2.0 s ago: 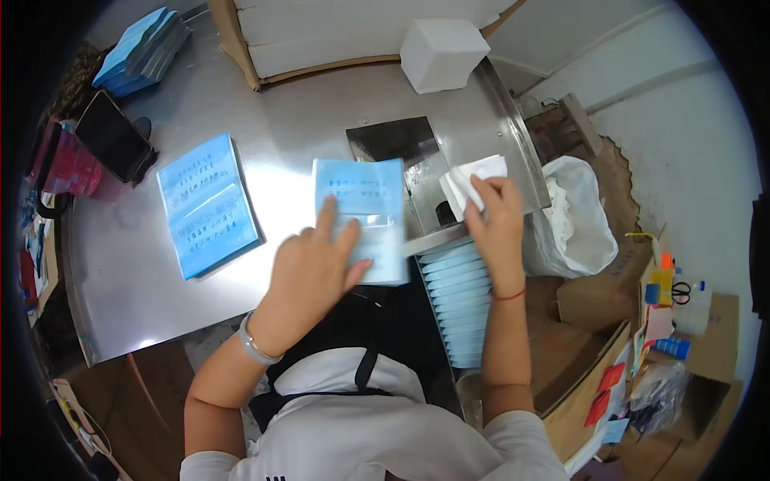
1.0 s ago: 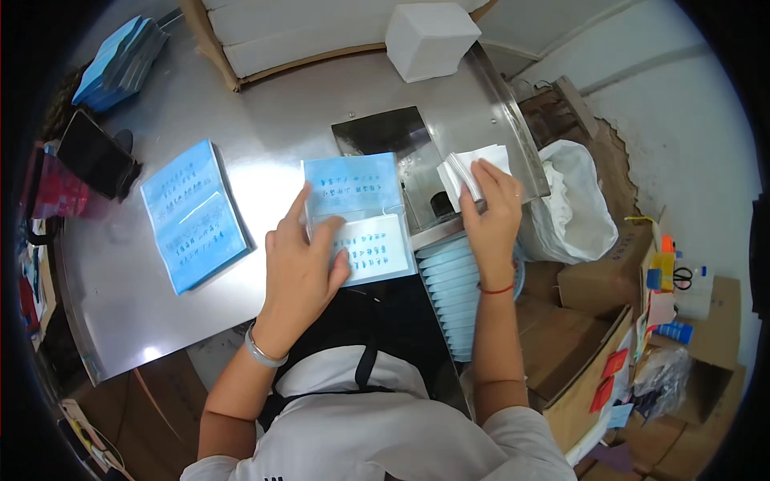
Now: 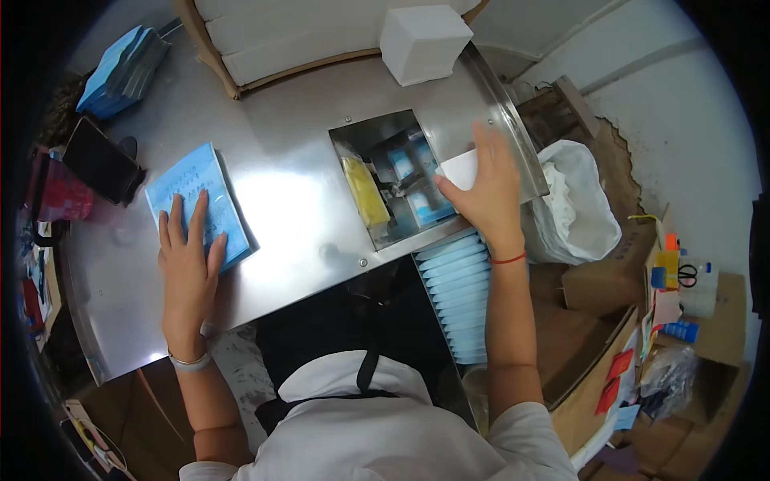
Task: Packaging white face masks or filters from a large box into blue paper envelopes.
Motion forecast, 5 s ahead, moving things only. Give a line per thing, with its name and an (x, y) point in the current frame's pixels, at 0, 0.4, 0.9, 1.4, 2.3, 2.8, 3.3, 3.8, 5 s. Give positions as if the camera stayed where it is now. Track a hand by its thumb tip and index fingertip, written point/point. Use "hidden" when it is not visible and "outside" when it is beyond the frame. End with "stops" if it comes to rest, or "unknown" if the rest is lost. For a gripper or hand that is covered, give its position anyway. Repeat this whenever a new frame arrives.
blue printed envelope: (199, 210) (197, 212) (347, 229) (342, 224) (363, 179) (416, 181) hidden hidden hidden
blue printed envelope: hidden hidden (195, 218) (195, 218) (195, 218) (195, 218) (201, 214) (204, 203) (337, 229)
short stack of white sheets: (464, 172) (464, 172) (464, 172) (464, 172) (464, 172) (444, 94) hidden hidden hidden
tall stack of white sheets: (423, 43) (423, 43) (423, 43) (423, 43) (423, 43) (423, 43) (423, 46) (488, 150) (480, 155)
thin bunch of white sheets: hidden (475, 166) (387, 226) (327, 198) hidden hidden hidden hidden hidden
left hand: (214, 238)/(199, 199) (195, 235)/(178, 228) (327, 267)/(327, 230) (337, 269)/(340, 232) (390, 316)/(421, 268) (190, 221)/(155, 190) (223, 252)/(191, 208) (216, 233)/(198, 192) (330, 270)/(341, 238)
right hand: (437, 173)/(474, 124) (451, 184)/(458, 168) (400, 253)/(381, 229) (455, 184)/(456, 166) (374, 192)/(377, 187) (445, 85)/(458, 81) (423, 14)/(461, 2) (472, 155)/(490, 136) (467, 168)/(473, 144)

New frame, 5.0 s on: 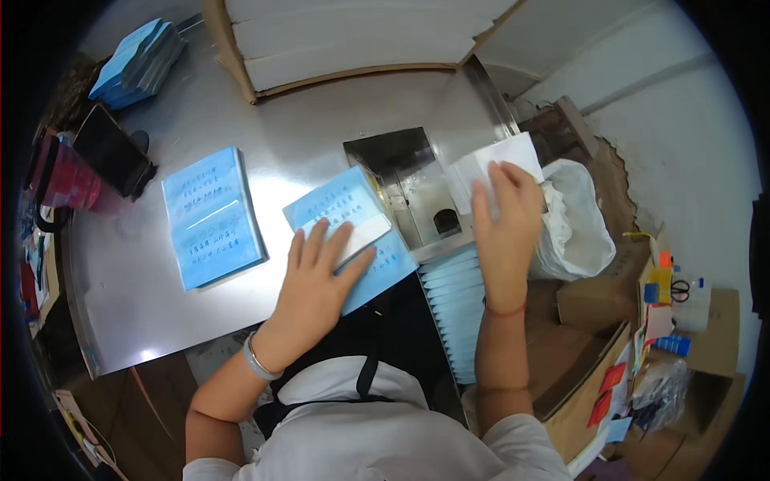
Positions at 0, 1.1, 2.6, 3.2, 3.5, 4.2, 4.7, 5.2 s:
blue printed envelope: (212, 216) (212, 216) (336, 225) (351, 226) (350, 227) (425, 198) hidden hidden
blue printed envelope: hidden hidden (208, 217) (208, 217) (208, 217) (209, 211) (344, 232) (335, 234)
thin bunch of white sheets: (507, 160) (357, 267) hidden hidden hidden hidden hidden hidden
thin bunch of white sheets: hidden hidden (342, 232) (360, 256) hidden hidden hidden hidden
thin bunch of white sheets: hidden hidden hidden (499, 162) (367, 227) hidden hidden hidden
thin bunch of white sheets: hidden hidden hidden hidden hidden (493, 168) (344, 284) (338, 218)
left hand: (340, 277)/(352, 246) (332, 267)/(360, 227) (332, 273)/(339, 250) (353, 276)/(338, 231) (341, 258)/(363, 212) (216, 239)/(198, 229) (321, 267)/(327, 234) (338, 270)/(334, 232)
right hand: (476, 186)/(483, 163) (371, 270)/(354, 252) (381, 227)/(372, 214) (495, 190)/(494, 158) (361, 245)/(350, 225) (475, 182)/(479, 163) (368, 278)/(346, 263) (464, 189)/(470, 170)

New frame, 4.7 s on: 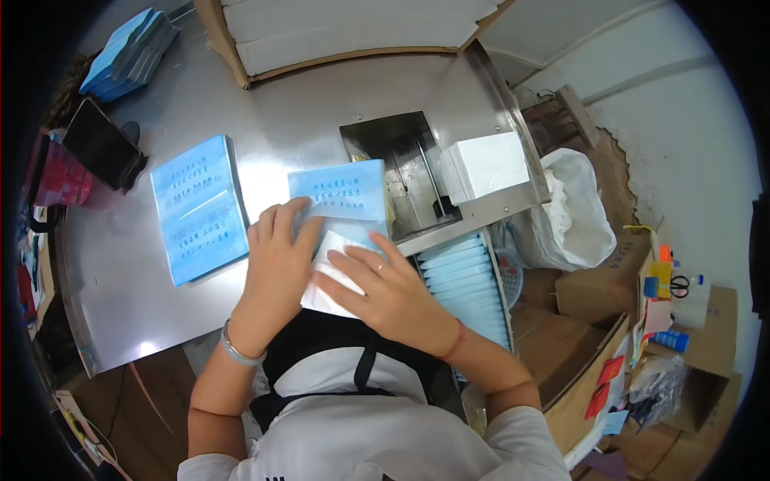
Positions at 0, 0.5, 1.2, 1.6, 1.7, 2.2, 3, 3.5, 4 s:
blue printed envelope: (339, 219) (329, 221) (322, 232) (348, 237) (351, 240) (362, 167) (501, 240) hidden hidden
blue printed envelope: (199, 208) (199, 208) (199, 208) (199, 208) (199, 208) (199, 208) (199, 208) (196, 201) (347, 222)
thin bunch of white sheets: (339, 274) (333, 204) (350, 246) (360, 270) (359, 272) hidden hidden hidden hidden
thin bunch of white sheets: hidden (493, 150) (486, 146) (368, 212) (397, 200) hidden hidden hidden hidden
thin bunch of white sheets: hidden hidden hidden hidden hidden hidden hidden (491, 148) (407, 211)
left hand: (315, 256)/(322, 222) (333, 259)/(329, 219) (344, 250)/(312, 212) (333, 280)/(333, 237) (326, 280)/(331, 235) (372, 377)/(394, 387) (244, 286)/(216, 213) (193, 224)/(176, 200) (334, 257)/(334, 218)
right hand: (364, 267)/(342, 252) (466, 174)/(473, 155) (487, 172)/(490, 138) (388, 234)/(380, 210) (390, 239)/(382, 212) (378, 170)/(391, 172) (501, 337)/(459, 339) (464, 167)/(470, 156) (415, 237)/(400, 213)

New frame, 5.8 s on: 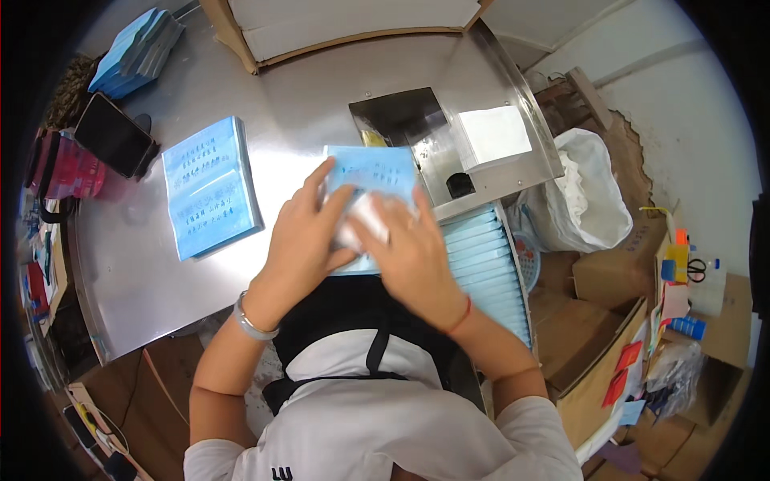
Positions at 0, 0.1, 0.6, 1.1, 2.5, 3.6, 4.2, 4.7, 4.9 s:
blue printed envelope: (371, 198) (371, 160) (428, 164) hidden hidden hidden hidden hidden hidden
blue printed envelope: (209, 186) (209, 186) (215, 179) (368, 204) (386, 148) hidden hidden hidden hidden
blue printed envelope: hidden hidden hidden (211, 185) (211, 185) (357, 194) (357, 190) (379, 154) (402, 157)
thin bunch of white sheets: hidden hidden (494, 127) (444, 178) hidden hidden hidden hidden hidden
left hand: (350, 239)/(364, 189) (381, 249)/(413, 201) (226, 200)/(203, 185) (352, 237)/(352, 210) (401, 268)/(427, 236) (332, 236)/(337, 201) (373, 223)/(362, 173) (385, 229)/(413, 190) (350, 243)/(348, 218)
right hand: (368, 242)/(359, 219) (376, 183)/(374, 169) (469, 144)/(477, 129) (440, 192)/(435, 160) (400, 166)/(394, 159) (370, 216)/(353, 198) (476, 159)/(479, 137) (385, 186)/(377, 173) (417, 162)/(418, 156)

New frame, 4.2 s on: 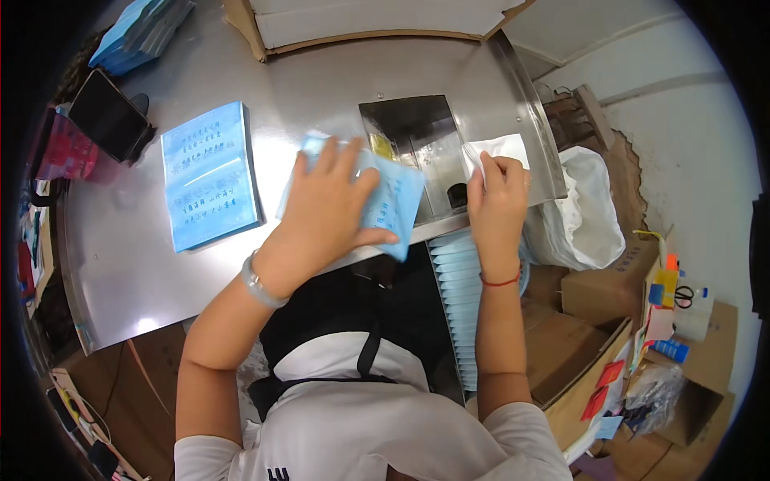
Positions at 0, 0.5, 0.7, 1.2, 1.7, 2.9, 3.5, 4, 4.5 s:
blue printed envelope: (357, 195) (382, 159) (406, 163) (446, 178) hidden hidden hidden hidden hidden
blue printed envelope: (209, 176) (209, 176) (209, 176) (220, 161) (352, 208) (385, 161) (445, 169) hidden hidden
blue printed envelope: hidden hidden hidden hidden (208, 172) (208, 172) (348, 199) (349, 200) (340, 182)
thin bunch of white sheets: hidden hidden hidden (500, 156) (360, 207) hidden hidden hidden hidden
thin bunch of white sheets: hidden hidden hidden hidden hidden hidden (500, 162) (497, 160) (345, 243)
left hand: (371, 230)/(365, 178) (384, 238)/(416, 201) (348, 251)/(347, 225) (225, 194)/(208, 185) (332, 241)/(327, 211) (389, 251)/(436, 209) (327, 222)/(310, 209) (357, 229)/(340, 215) (317, 240)/(317, 204)
right hand: (481, 172)/(486, 151) (386, 192)/(379, 178) (421, 170)/(422, 164) (478, 175)/(482, 155) (364, 228)/(347, 210) (391, 180)/(395, 171) (477, 177)/(486, 163) (485, 177)/(489, 165) (386, 255)/(370, 235)

